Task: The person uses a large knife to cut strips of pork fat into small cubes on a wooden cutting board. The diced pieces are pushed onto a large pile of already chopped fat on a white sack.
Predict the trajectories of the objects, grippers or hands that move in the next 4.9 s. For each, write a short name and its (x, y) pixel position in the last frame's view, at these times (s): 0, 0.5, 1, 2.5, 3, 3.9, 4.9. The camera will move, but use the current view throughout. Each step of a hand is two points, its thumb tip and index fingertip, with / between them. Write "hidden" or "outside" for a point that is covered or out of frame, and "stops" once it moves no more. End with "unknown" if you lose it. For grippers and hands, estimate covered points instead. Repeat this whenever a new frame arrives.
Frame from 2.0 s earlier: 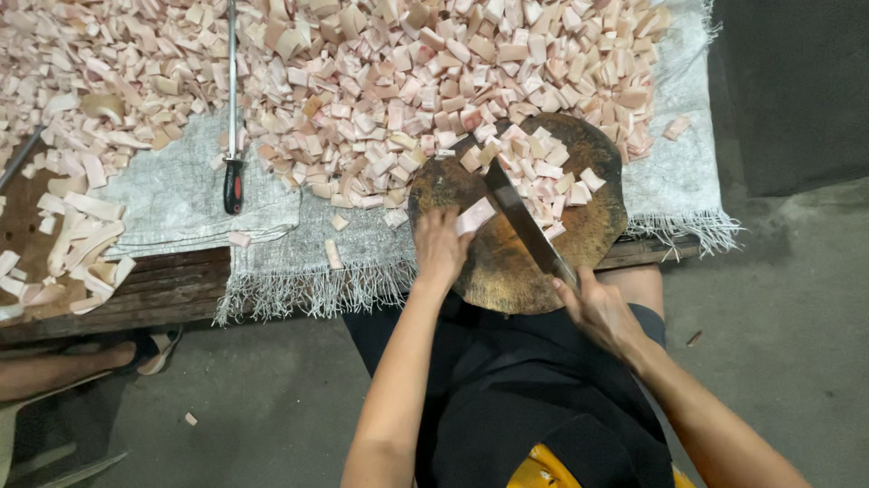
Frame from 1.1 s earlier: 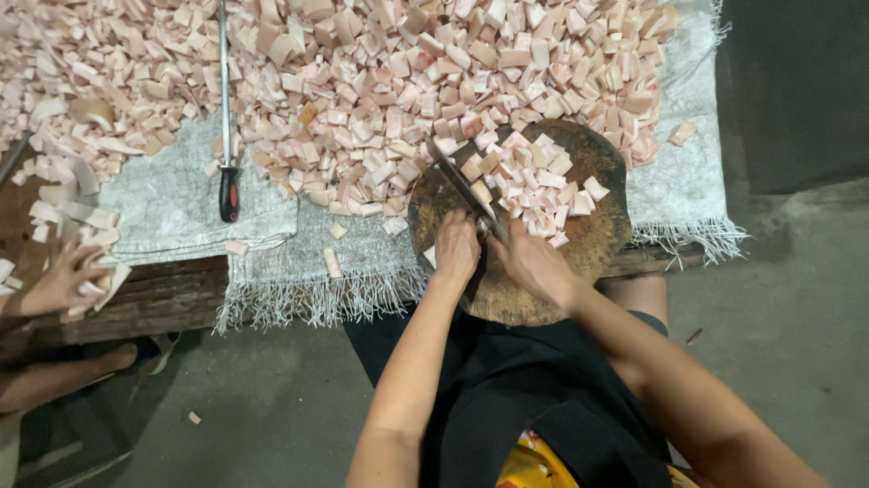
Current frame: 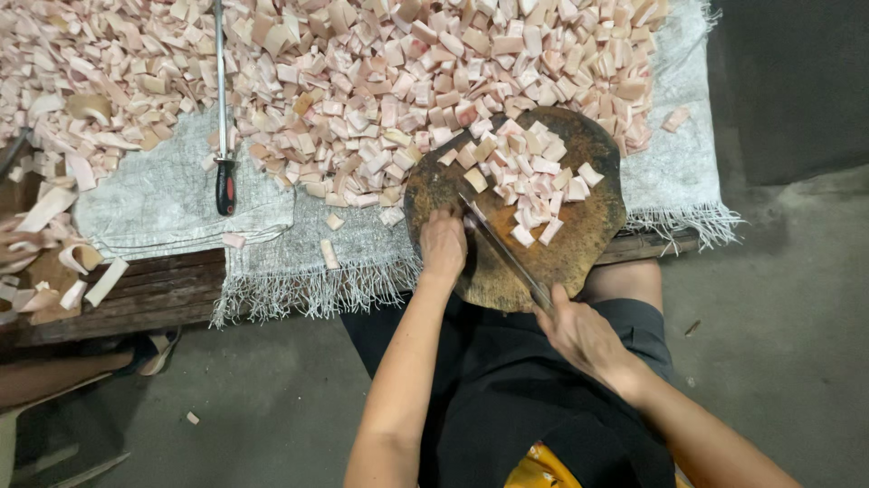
large cleaver: (509, 255) (453, 186) (498, 227) (479, 229) (496, 221) (445, 208) (443, 213)
short pale pork fat strip: hidden hidden (449, 229) (455, 219) (451, 225) (461, 215) (457, 218)
left hand: (458, 218)/(458, 207) (455, 224)/(459, 216) (449, 251)/(430, 213) (456, 229)/(444, 215) (449, 245)/(437, 230) (448, 229)/(450, 225) (458, 249)/(453, 235)
right hand: (538, 311)/(558, 298) (480, 233)/(501, 222) (537, 276)/(552, 270) (513, 278)/(530, 260) (535, 276)/(548, 270) (479, 257)/(493, 234) (478, 257)/(493, 234)

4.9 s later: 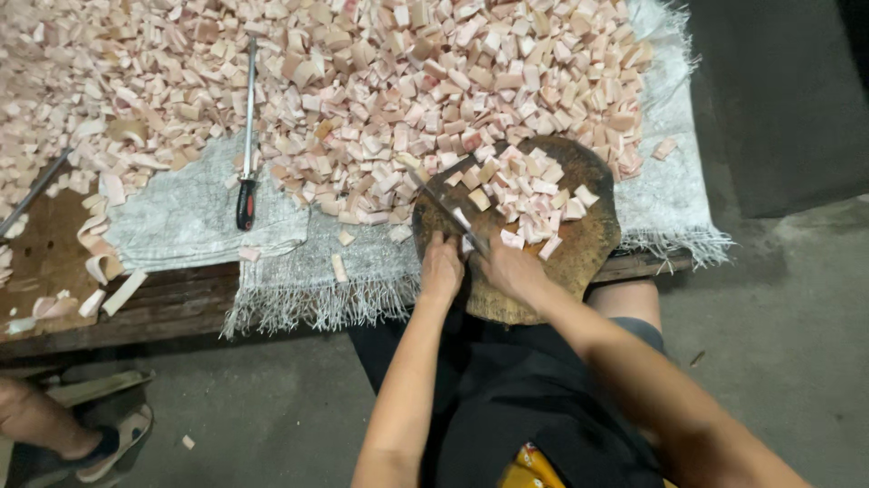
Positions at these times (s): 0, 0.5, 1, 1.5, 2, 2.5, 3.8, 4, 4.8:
large cleaver: (449, 216) (494, 223) (491, 270) (447, 211) (482, 246) (604, 190) (461, 151) (403, 161) (283, 184)
small heap of diced pork fat: (525, 192) (525, 192) (525, 192) (525, 192) (525, 192) (518, 194) (416, 144) hidden hidden
tan curved pork skin strip: (126, 131) (126, 131) (126, 131) (126, 131) (126, 131) (126, 131) (126, 131) (126, 131) (166, 168)
left hand: (461, 254)/(457, 240) (465, 253)/(442, 216) (444, 243)/(449, 229) (449, 245)/(454, 240) (461, 242)/(446, 230) (540, 264)/(495, 225) (393, 147)/(394, 137) (329, 188)/(329, 182) (199, 193)/(181, 201)
right hand: (480, 258)/(495, 238) (524, 275)/(541, 271) (520, 322)/(539, 314) (477, 265)/(493, 254) (510, 291)/(526, 276) (608, 256)/(631, 252) (486, 206)/(500, 209) (437, 211)/(448, 214) (300, 206)/(320, 209)

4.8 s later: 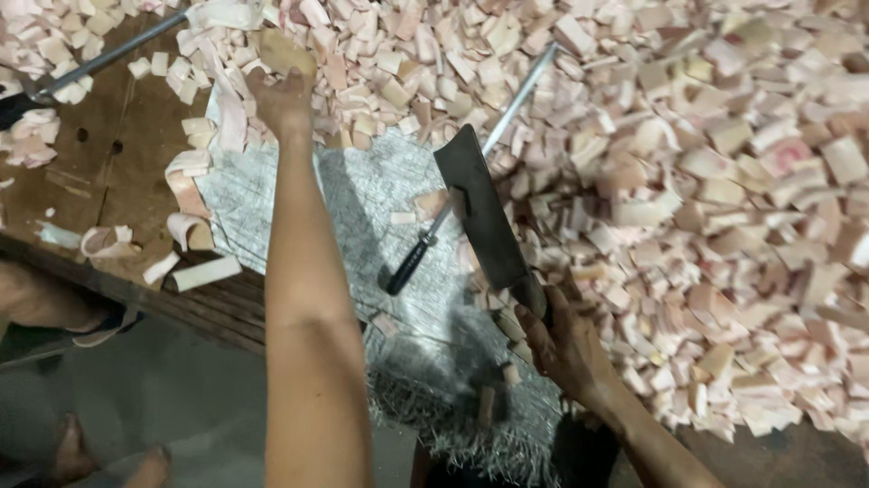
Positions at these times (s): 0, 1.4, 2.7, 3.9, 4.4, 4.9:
large cleaver: (490, 224) (525, 237) (513, 241) (567, 276) (627, 315) (589, 303)
tan curved pork skin strip: (284, 54) (470, 242) (470, 242) (470, 242) (467, 248) (487, 260)
bunch of long pork fat strips: (224, 61) (303, 77) (308, 76) (336, 185) (567, 364) (567, 364)
left hand: (294, 72)/(260, 69) (339, 106)/(327, 84) (314, 97)/(301, 69) (346, 201)/(345, 181) (512, 290)/(482, 260) (485, 287)/(492, 268)
right hand: (523, 310)/(533, 301) (548, 307)/(556, 319) (537, 311)/(546, 328) (594, 363)/(603, 375) (656, 408)/(660, 418) (625, 395)/(632, 400)

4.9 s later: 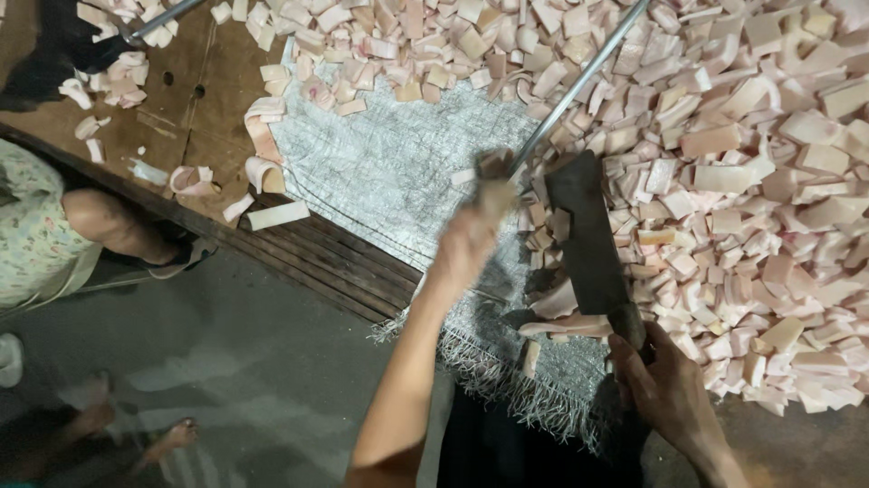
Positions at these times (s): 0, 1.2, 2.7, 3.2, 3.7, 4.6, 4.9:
large cleaver: (592, 251) (577, 241) (693, 350) (836, 400) (859, 390) (822, 384) (825, 398)
bunch of long pork fat strips: (558, 312) (558, 312) (558, 312) (563, 187) (599, 257) (598, 284) (598, 284)
handful of curled pork fat strips: (265, 146) (273, 167) (510, 220) hidden hidden hidden hidden
thick rectangular pork fat strip: hidden hidden (620, 363) (620, 363) (620, 363) (542, 279) outside
left hand: (489, 230)/(497, 211) (271, 188)/(263, 178) (609, 278)/(598, 248) (493, 169)/(459, 129) (561, 266)/(538, 195) (489, 205)/(477, 178) (618, 328)/(615, 296)
right hand: (617, 340)/(623, 346) (599, 330)/(610, 346) (709, 455)/(706, 438) (779, 468)/(801, 469) (801, 458)/(818, 451) (775, 448)/(797, 445) (776, 455)/(804, 451)

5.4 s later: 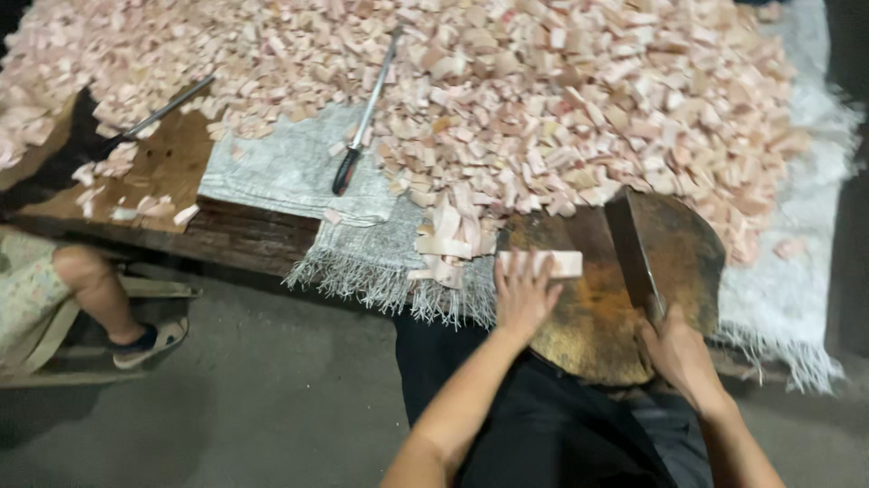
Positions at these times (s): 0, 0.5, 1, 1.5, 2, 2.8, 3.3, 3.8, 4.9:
large cleaver: (634, 264) (644, 253) (642, 252) (638, 252) (632, 244) (564, 184) (617, 198) (632, 168) (511, 67)
thick rectangular pork fat strip: (540, 264) (541, 261) (541, 260) (541, 260) (529, 241) stops
large pile of chopped pork fat: (563, 102) (563, 102) (563, 102) (563, 102) (563, 102) (503, 51) (492, 80) (502, 49) (508, 43)
left hand: (557, 285)/(545, 255) (558, 280)/(547, 255) (556, 279)/(547, 254) (556, 279)/(547, 255) (440, 173)/(421, 172) (492, 123)/(440, 100) (442, 83)/(442, 47) (473, 123)/(441, 127) (448, 51)/(454, 17)
right hand: (642, 323)/(667, 321) (656, 324)/(683, 315) (653, 323)/(679, 310) (648, 322)/(673, 315) (642, 306)/(665, 309) (590, 246)/(608, 245) (633, 265)/(657, 262) (641, 242)/(667, 233) (529, 115)/(539, 113)

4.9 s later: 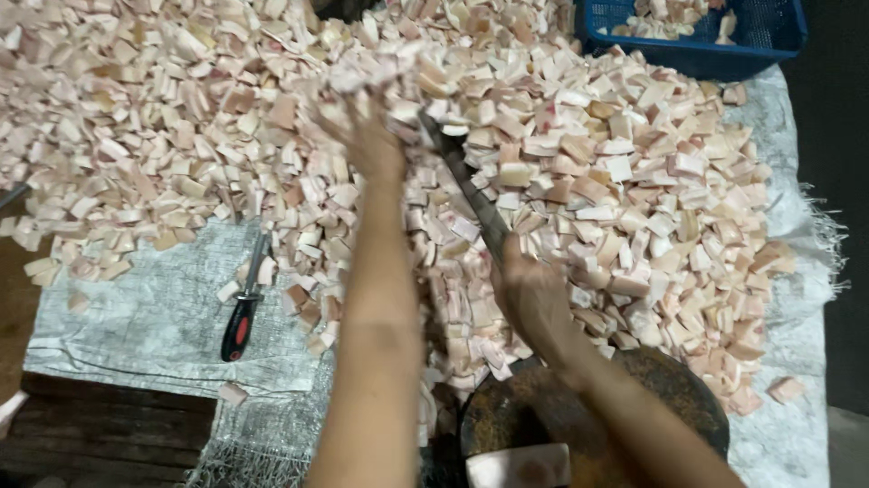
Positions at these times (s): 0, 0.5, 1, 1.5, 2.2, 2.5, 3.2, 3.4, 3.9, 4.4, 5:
large cleaver: (468, 190) (648, 215) (572, 193) (479, 220) (614, 335) (556, 286) (501, 208) (530, 213) (545, 324) (637, 423) (670, 427)
large pile of chopped pork fat: (468, 183) (481, 179) (489, 182) (478, 198) (482, 186) (474, 186) (465, 188) (469, 189) (485, 178) (518, 190) (507, 171)
left hand: (374, 135)/(377, 88) (506, 150)/(499, 132) (482, 133)/(460, 94) (369, 178)/(352, 118) (525, 305)/(482, 263) (454, 245)/(453, 188) (374, 174)/(370, 148) (436, 205)/(438, 159) (504, 236)/(503, 191) (504, 266)/(500, 262) (544, 272)/(555, 257)
right hand: (500, 260)/(510, 252) (643, 325)/(666, 310) (562, 279)/(570, 257) (504, 273)/(510, 248) (613, 430)/(634, 411) (549, 373)/(565, 361) (525, 309)/(531, 294) (533, 305)/(538, 287) (573, 432)/(580, 374) outside outside

